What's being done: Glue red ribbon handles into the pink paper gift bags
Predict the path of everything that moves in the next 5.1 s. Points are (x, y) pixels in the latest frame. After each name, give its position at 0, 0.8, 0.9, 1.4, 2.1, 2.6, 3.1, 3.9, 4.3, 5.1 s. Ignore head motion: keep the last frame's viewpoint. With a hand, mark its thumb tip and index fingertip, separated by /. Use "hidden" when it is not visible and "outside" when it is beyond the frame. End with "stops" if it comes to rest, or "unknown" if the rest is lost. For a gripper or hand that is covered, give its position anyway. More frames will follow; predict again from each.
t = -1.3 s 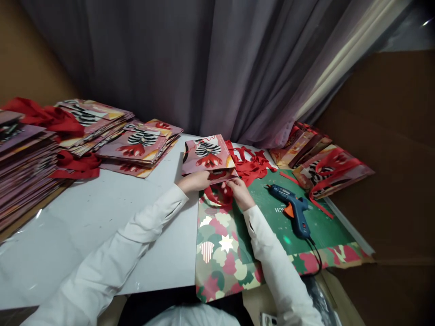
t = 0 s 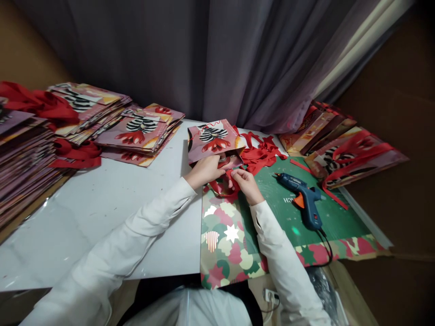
pink paper gift bag: (215, 143) (216, 144) (215, 144) (216, 145) (218, 146) (220, 147) (211, 147) (211, 150) (209, 151) (206, 152)
left hand: (223, 170)/(220, 164) (224, 171)/(221, 164) (226, 171)/(221, 164) (224, 172)/(220, 167) (226, 171)/(224, 169) (209, 171)/(212, 171) (203, 192)/(215, 186) (202, 196)/(214, 184) (204, 200)/(215, 184) (205, 201)/(213, 183)
right hand: (229, 171)/(231, 178) (231, 171)/(231, 178) (231, 170)/(232, 178) (230, 170)/(232, 179) (232, 167)/(234, 172) (238, 166)/(242, 173) (232, 168)/(234, 174) (221, 203)/(216, 194) (218, 206)/(213, 198) (219, 201)/(209, 192)

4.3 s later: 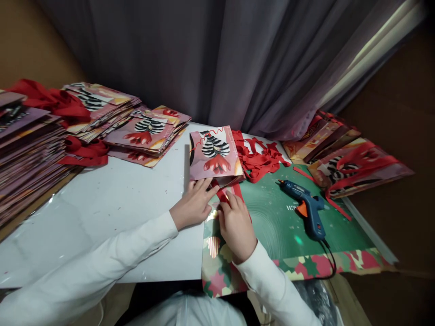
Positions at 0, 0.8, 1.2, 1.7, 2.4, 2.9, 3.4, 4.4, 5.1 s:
red ribbon handle: (231, 194) (240, 200) (229, 212) (233, 214) (233, 214) (230, 213) (232, 205) (235, 214) (235, 214)
blue hot glue gun: (308, 204) (308, 204) (308, 204) (308, 204) (308, 204) (308, 204) (308, 204) (308, 204) (342, 209)
left hand: (207, 203)/(219, 188) (209, 205)/(217, 186) (207, 205)/(218, 187) (205, 202)/(218, 187) (199, 204)/(214, 192) (197, 205)/(215, 195) stops
right hand: (221, 210)/(217, 202) (223, 206)/(213, 196) (236, 198)/(230, 189) (222, 180)/(221, 179) (227, 188)/(223, 173) (239, 203)/(234, 199) (222, 227)/(216, 220) (276, 199)/(278, 191) (330, 227)/(315, 221)

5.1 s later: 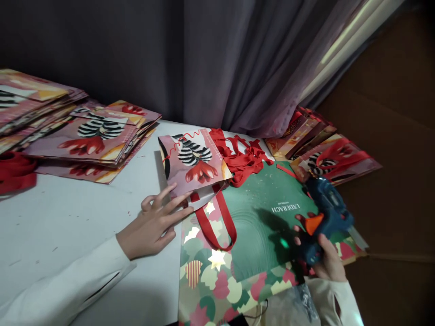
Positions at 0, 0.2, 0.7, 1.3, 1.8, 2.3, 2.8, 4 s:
blue hot glue gun: (326, 213) (317, 214) (225, 198) (219, 195) (228, 194) (233, 193) (227, 199) (262, 207)
left hand: (169, 223)/(195, 210) (170, 223)/(194, 209) (168, 224)/(192, 212) (164, 226)/(191, 212) (166, 225)/(192, 213) (170, 227)/(194, 213) (175, 230)/(197, 211) (179, 233)/(195, 217)
right hand: (315, 232)/(300, 224) (298, 235)/(284, 225) (236, 213)/(235, 208) (231, 211)/(232, 206) (240, 209)/(239, 205) (247, 207)/(245, 203) (247, 201)/(241, 200) (270, 224)/(265, 218)

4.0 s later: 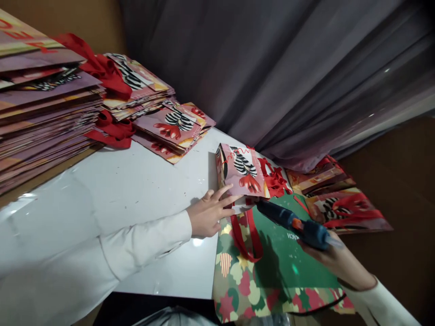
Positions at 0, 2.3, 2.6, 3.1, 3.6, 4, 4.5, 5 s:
blue hot glue gun: (296, 225) (276, 207) (272, 207) (258, 211) (307, 235) (302, 232) (279, 214) (269, 209)
right hand: (301, 241)/(294, 236) (284, 219)/(286, 218) (290, 217)/(286, 213) (282, 214)/(279, 210) (301, 248)/(298, 242) (288, 244)/(284, 237) (289, 222)/(285, 217) (283, 215)/(280, 210)

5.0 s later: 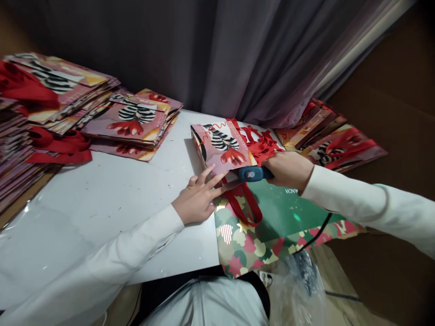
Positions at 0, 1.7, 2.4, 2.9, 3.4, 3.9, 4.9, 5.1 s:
blue hot glue gun: (251, 174) hidden (310, 188) (306, 190) stops
left hand: (210, 202)/(227, 188) (210, 204)/(226, 191) (212, 198)/(226, 190) (220, 187)/(223, 187) (215, 181)/(223, 176) (220, 185)/(224, 171) (220, 183)/(222, 174) (216, 183)/(221, 178)

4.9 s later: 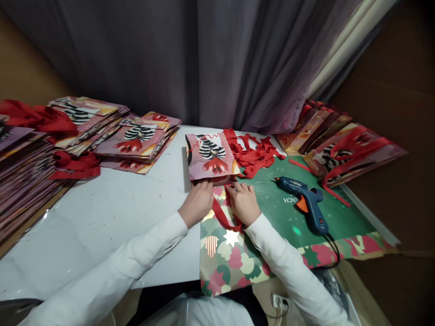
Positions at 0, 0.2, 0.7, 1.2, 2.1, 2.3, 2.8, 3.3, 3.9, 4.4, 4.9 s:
left hand: (211, 193)/(214, 184) (207, 193)/(213, 188) (206, 194)/(211, 192) unknown
right hand: (232, 193)/(227, 187) (226, 198)/(222, 188) (212, 215)/(204, 200) (211, 211)/(203, 204) (224, 191)/(222, 192) (224, 192)/(220, 191) (254, 193)/(249, 189) (219, 192)/(218, 189) (240, 192)/(240, 188) (221, 194)/(220, 192) (241, 194)/(240, 190)

